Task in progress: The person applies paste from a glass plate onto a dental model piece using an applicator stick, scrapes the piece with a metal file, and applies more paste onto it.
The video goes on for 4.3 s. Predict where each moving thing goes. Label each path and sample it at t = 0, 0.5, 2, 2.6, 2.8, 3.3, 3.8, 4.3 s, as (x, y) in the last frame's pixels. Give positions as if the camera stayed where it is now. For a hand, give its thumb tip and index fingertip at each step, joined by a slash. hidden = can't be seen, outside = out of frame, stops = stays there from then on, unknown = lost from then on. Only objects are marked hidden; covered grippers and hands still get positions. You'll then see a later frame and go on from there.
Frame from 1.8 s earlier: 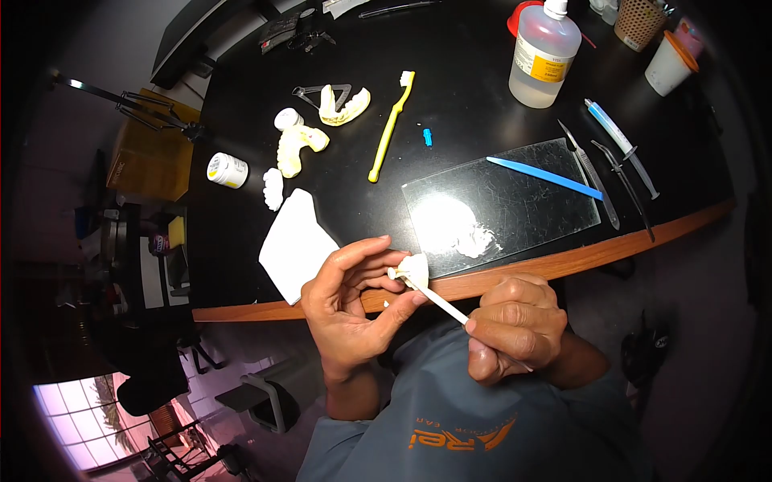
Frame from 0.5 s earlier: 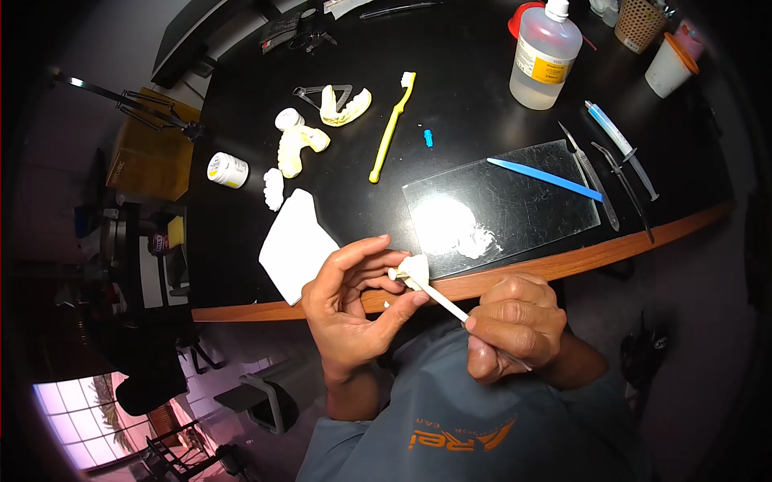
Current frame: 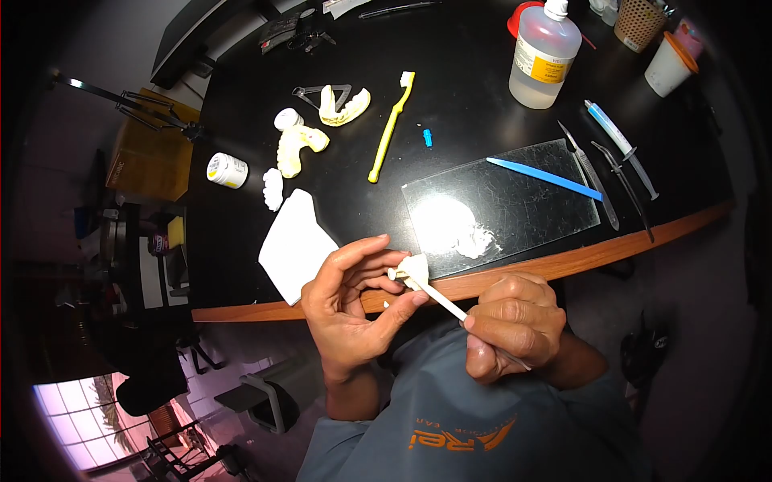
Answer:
white applicator stick: (460, 315) (460, 314) (522, 295) stops
right hand: (471, 325)/(469, 322) (469, 325)/(468, 321) (525, 305)/(525, 295) (523, 305)/(521, 294) unknown

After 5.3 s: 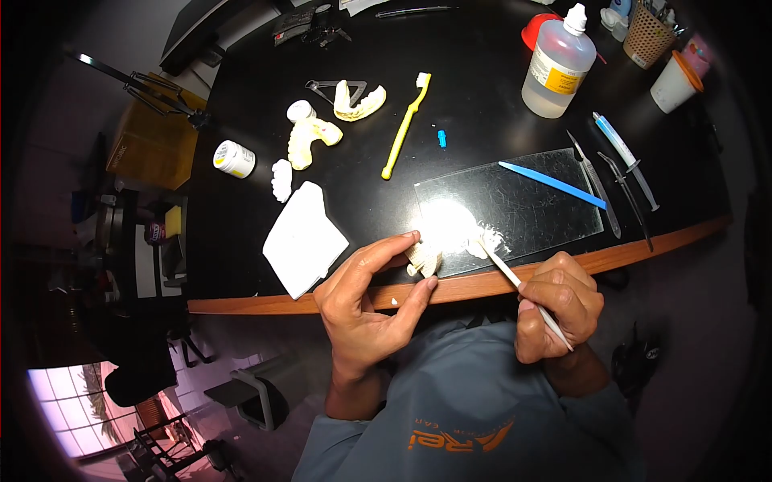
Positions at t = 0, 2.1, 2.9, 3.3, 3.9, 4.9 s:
white applicator stick: (525, 290) (487, 312) (487, 312) (488, 313) (496, 306) (535, 285)
right hand: (529, 300)/(523, 288) (492, 320)/(491, 312) (493, 315)/(492, 311) (496, 319)/(494, 314) (507, 318)/(507, 310) (538, 295)/(535, 281)

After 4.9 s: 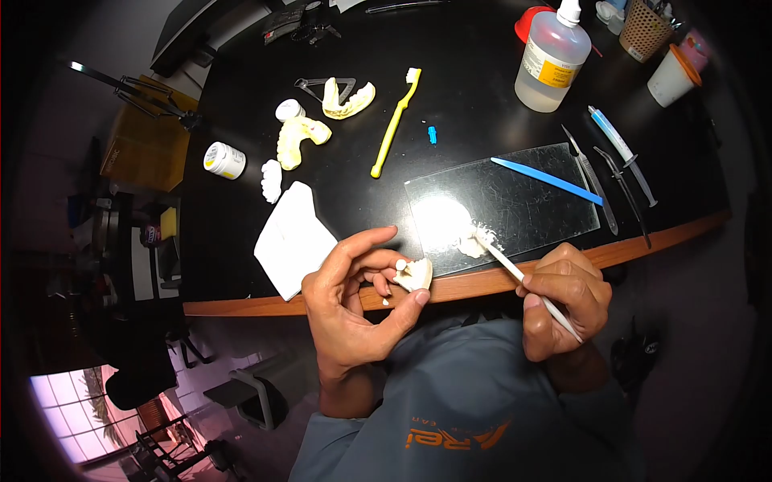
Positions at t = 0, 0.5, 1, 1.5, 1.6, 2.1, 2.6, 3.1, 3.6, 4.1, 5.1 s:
white applicator stick: (528, 286) (519, 289) (484, 308) (474, 311) (475, 311) (473, 312) (475, 312) (519, 291) (500, 303) (474, 313) hidden
right hand: (532, 296)/(528, 282) (525, 298)/(520, 286) (494, 317)/(492, 311) (483, 320)/(481, 318) (482, 320)/(480, 317) (483, 320)/(478, 318) (483, 319)/(481, 317) (521, 301)/(516, 288) (507, 314)/(504, 304) (483, 319)/(481, 314) unknown

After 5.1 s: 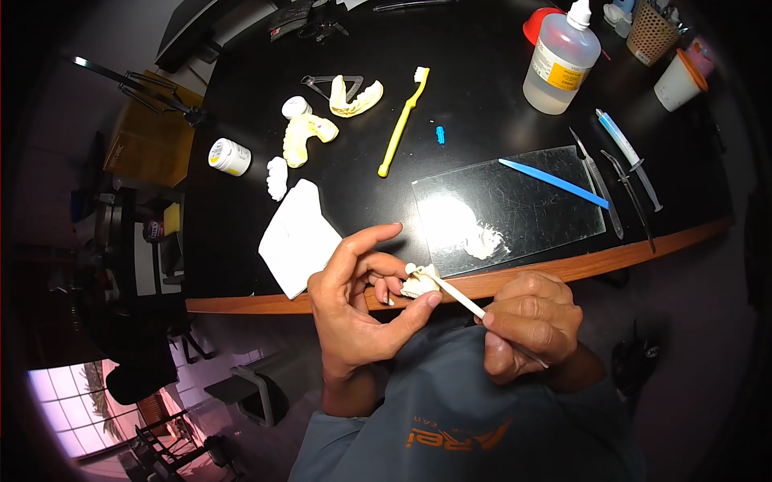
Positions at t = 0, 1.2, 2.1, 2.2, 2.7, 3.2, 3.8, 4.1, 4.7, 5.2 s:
white applicator stick: hidden (500, 315) (523, 294) (508, 306) (477, 314) (476, 314) (478, 315) (479, 314) (500, 309) (525, 288)
left hand: (428, 296)/(390, 224) (433, 296)/(398, 227) (427, 295)/(399, 229) (426, 295)/(399, 229) (423, 296)/(394, 226) (428, 293)/(398, 226) (430, 295)/(396, 227) (430, 295)/(397, 226) (439, 292)/(398, 228) (442, 287)/(402, 231)

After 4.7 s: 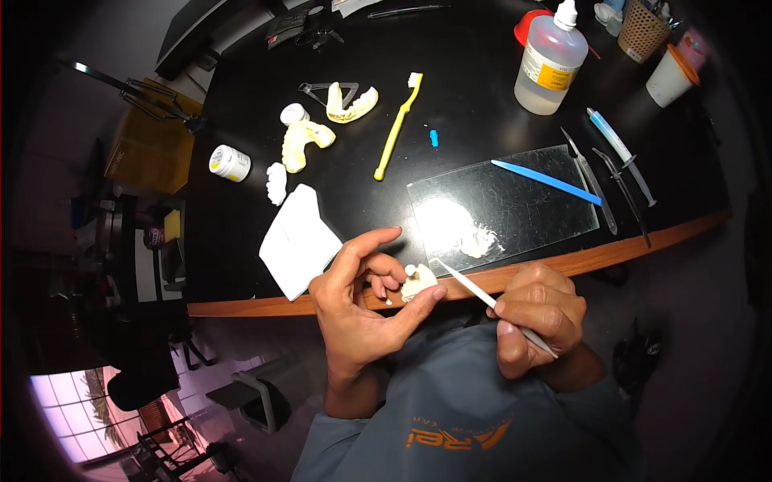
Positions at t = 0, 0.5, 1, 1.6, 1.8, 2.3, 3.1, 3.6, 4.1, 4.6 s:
small cream dental model piece: (419, 282) (418, 282) (418, 280) (419, 278) (419, 279) (419, 279) (419, 277) stops
white applicator stick: (495, 305) (519, 284) (495, 304) (480, 310) (480, 310) (479, 309) (486, 310) (540, 272) (540, 272) (534, 270)
left hand: (436, 291)/(394, 229) (438, 286)/(397, 232) (433, 288)/(394, 231) (436, 285)/(392, 231) (436, 285)/(392, 232) (435, 286)/(393, 231) (434, 286)/(392, 230) (426, 288)/(396, 231) (429, 283)/(401, 234) (434, 274)/(413, 257)
right hand: (505, 315)/(499, 306) (525, 297)/(520, 284) (504, 314)/(503, 303) (487, 319)/(487, 313) (486, 319)/(486, 312) (487, 317)/(484, 312) (494, 318)/(492, 312) (548, 283)/(549, 270) (546, 284)/(544, 271) (540, 284)/(537, 269)

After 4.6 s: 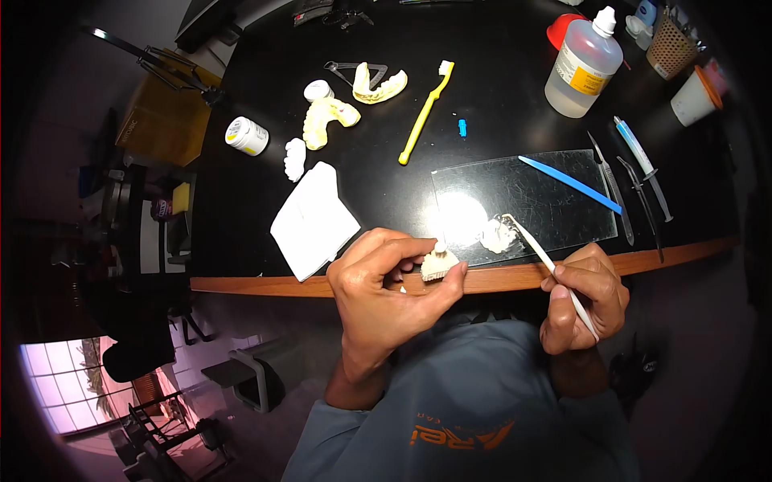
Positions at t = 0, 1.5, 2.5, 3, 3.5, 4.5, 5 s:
small cream dental model piece: (439, 261) (434, 251) (430, 257) (431, 259) (430, 258) (423, 259) (423, 260)
left hand: (452, 266)/(433, 246) (436, 273)/(402, 198) (422, 280)/(401, 202) (426, 279)/(400, 200) (425, 277)/(399, 200) (413, 274)/(395, 198) (414, 274)/(395, 198)

